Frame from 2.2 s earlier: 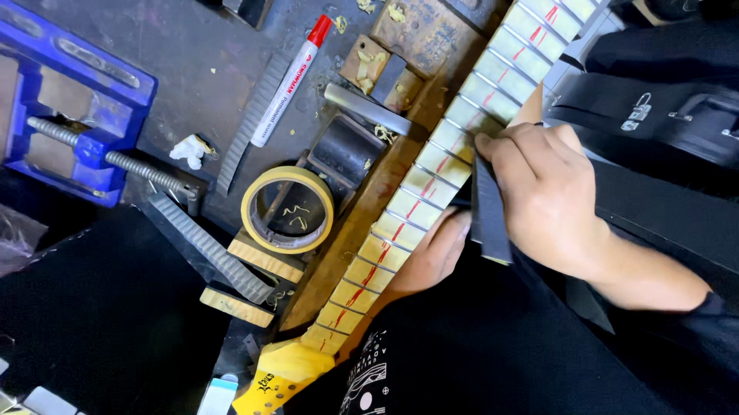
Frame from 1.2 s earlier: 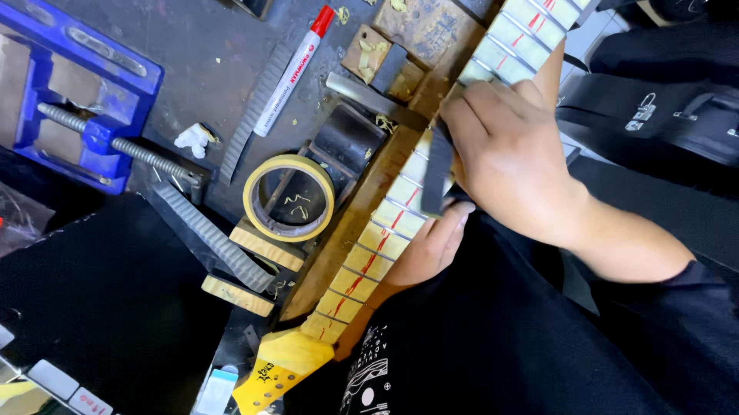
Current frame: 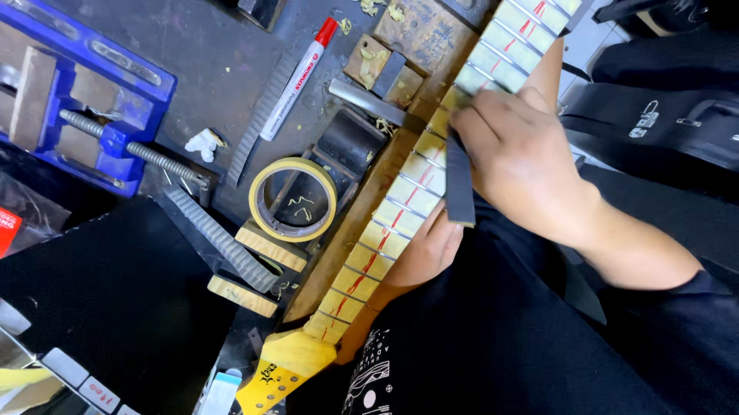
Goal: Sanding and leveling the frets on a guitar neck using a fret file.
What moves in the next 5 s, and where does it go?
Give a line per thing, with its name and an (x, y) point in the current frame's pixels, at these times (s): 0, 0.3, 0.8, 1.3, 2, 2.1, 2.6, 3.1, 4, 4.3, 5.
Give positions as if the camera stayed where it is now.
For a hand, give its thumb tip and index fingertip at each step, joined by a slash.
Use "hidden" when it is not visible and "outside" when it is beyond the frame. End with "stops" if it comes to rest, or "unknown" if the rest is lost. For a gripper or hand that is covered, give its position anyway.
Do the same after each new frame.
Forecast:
folded dark gray sandpaper strip: (458, 179) (433, 162) (471, 173) (493, 197) (435, 155) (471, 173) (490, 190) (481, 195) (472, 181) (502, 185) (541, 158)
left hand: (460, 223)/(458, 202) (461, 218)/(471, 208) (465, 218)/(467, 211) (460, 218)/(470, 211) (463, 222)/(471, 213) (464, 222)/(470, 214) (464, 221)/(473, 213) (460, 219)/(470, 204) (468, 217)/(467, 218) (465, 217)/(475, 209) (463, 215)/(475, 207)
right hand: (458, 123)/(460, 125) (438, 120)/(451, 121) (487, 125)/(466, 122) (499, 146)/(487, 137) (464, 128)/(460, 133) (482, 132)/(468, 129) (495, 141)/(485, 139) (494, 148)/(486, 135) (495, 146)/(480, 137) (523, 193)/(495, 165) (497, 128)/(486, 124)

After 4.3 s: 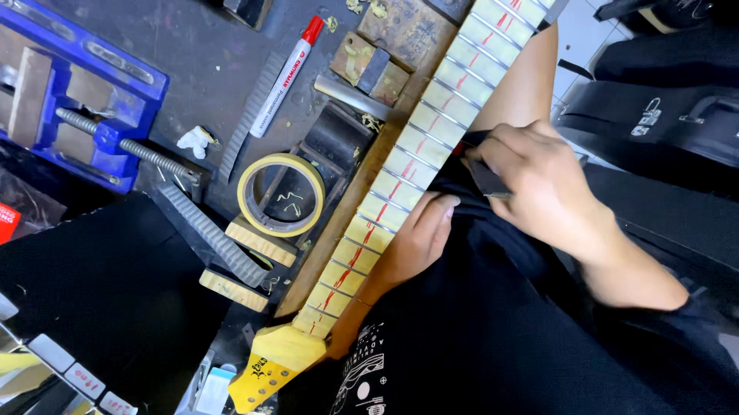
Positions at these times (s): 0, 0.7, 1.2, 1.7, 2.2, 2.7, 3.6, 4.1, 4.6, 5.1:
folded dark gray sandpaper strip: (485, 178) (516, 147) (478, 150) (493, 181) (450, 161) (447, 173) (481, 190) (438, 176) (426, 151) (531, 150)
left hand: (447, 209)/(458, 201) (447, 208)/(459, 200) (448, 206)/(458, 193) (450, 208)/(463, 186) (450, 207)/(452, 203) (446, 212)/(448, 182) (448, 213)/(459, 197) (454, 215)/(443, 218) (449, 208)/(457, 196) (448, 208)/(456, 195)
right hand: (507, 184)/(477, 157) (473, 118)/(463, 115) (464, 114)/(448, 109) (464, 133)/(462, 123) (457, 120)/(444, 107) (449, 122)/(441, 106) (472, 148)/(468, 126) (468, 134)/(449, 125) (464, 122)/(443, 118) (480, 123)/(474, 116)

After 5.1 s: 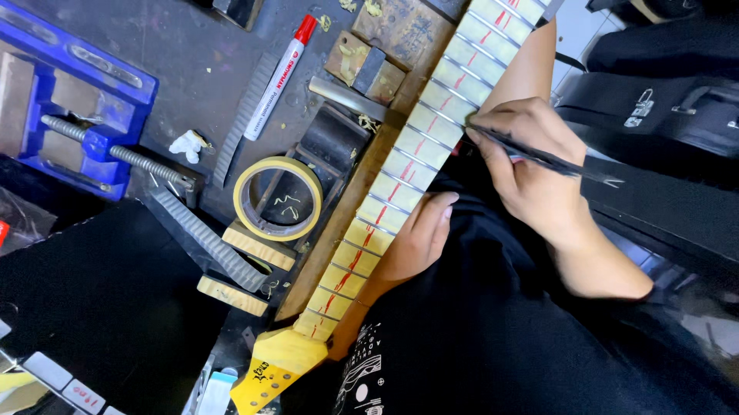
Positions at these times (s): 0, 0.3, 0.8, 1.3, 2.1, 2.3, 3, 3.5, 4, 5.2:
folded dark gray sandpaper strip: (531, 153) (497, 171) (440, 159) (463, 187) (450, 180) (407, 153) (480, 180) (457, 162) (471, 169) (527, 201)
right hand: (479, 126)/(473, 119) (466, 139)/(468, 124) (439, 120)/(439, 110) (461, 131)/(454, 121) (454, 132)/(446, 121) (431, 111)/(431, 112) (476, 129)/(466, 127) (460, 125)/(447, 118) (469, 126)/(456, 121) (469, 195)/(464, 192)

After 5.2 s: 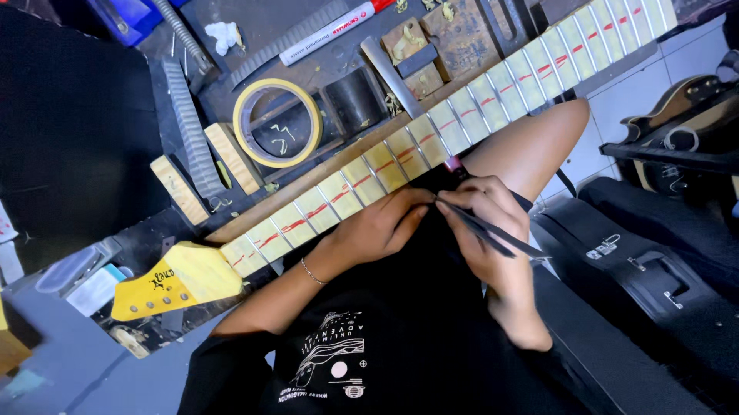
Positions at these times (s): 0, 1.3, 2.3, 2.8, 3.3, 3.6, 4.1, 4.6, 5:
folded dark gray sandpaper strip: (487, 231) (509, 264) (510, 161) (509, 168) (483, 152) (483, 114) (470, 149) (457, 108) (469, 135)
left hand: (428, 211)/(436, 194) (431, 252)/(427, 252) (432, 220)/(443, 206) (430, 198)/(436, 197) (429, 200)/(431, 201) (430, 206)/(428, 207) (429, 200)/(433, 195) stops
right hand: (443, 198)/(440, 193) (435, 242)/(437, 236) (459, 120)/(460, 121) (465, 131)/(466, 135) (455, 109)/(454, 115) (445, 94)/(442, 96) (445, 121)/(445, 121) (441, 92)/(437, 100) (446, 117)/(447, 114)

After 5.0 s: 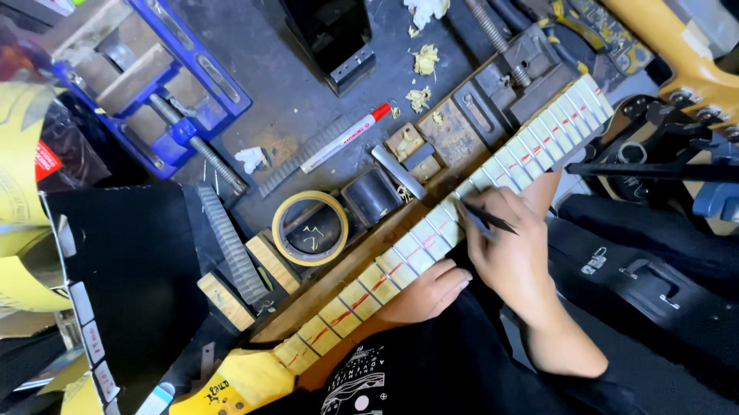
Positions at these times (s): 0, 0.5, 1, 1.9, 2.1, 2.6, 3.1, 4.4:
folded dark gray sandpaper strip: (487, 220) (467, 197) (489, 230) (450, 212) (480, 244) (461, 224) (456, 230) (506, 247)
right hand: (465, 208)/(466, 206) (467, 203)/(466, 202) (475, 223)/(474, 219) (469, 207)/(460, 199) (476, 228)/(476, 221) (470, 223)/(472, 213) (459, 206)/(461, 198) (480, 219)/(480, 217)

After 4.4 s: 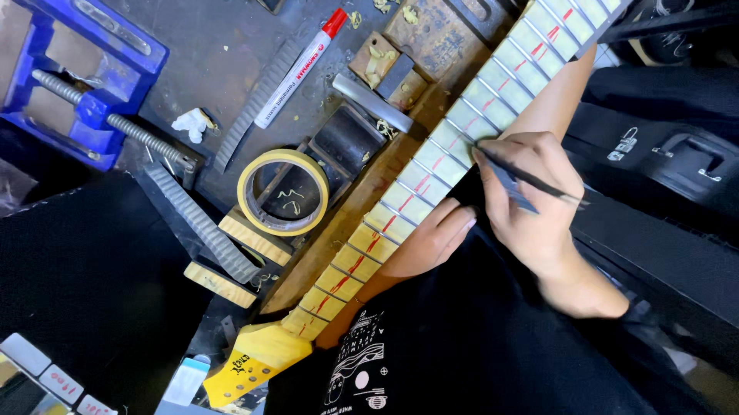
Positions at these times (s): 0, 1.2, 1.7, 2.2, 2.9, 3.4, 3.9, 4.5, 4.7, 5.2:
folded dark gray sandpaper strip: (517, 180) (507, 205) (535, 239) (548, 317) (462, 320) (464, 311) (488, 313) (470, 296) (482, 303) (473, 298)
left hand: (469, 218)/(479, 213) (475, 226)/(483, 212) (469, 216)/(482, 200) (442, 294)/(470, 250) (380, 298)/(399, 274) (394, 308)/(404, 278) (433, 320)/(433, 280) (458, 307)/(453, 280) (465, 318)/(461, 297) (478, 310)/(471, 295)
right hand: (481, 149)/(481, 146) (495, 210)/(490, 206) (496, 251)/(493, 247) (480, 304)/(476, 302) (447, 315)/(437, 289) (413, 253)/(420, 248) (454, 289)/(417, 243) (459, 298)/(466, 258) (477, 302)/(481, 279) (476, 296)/(468, 273)

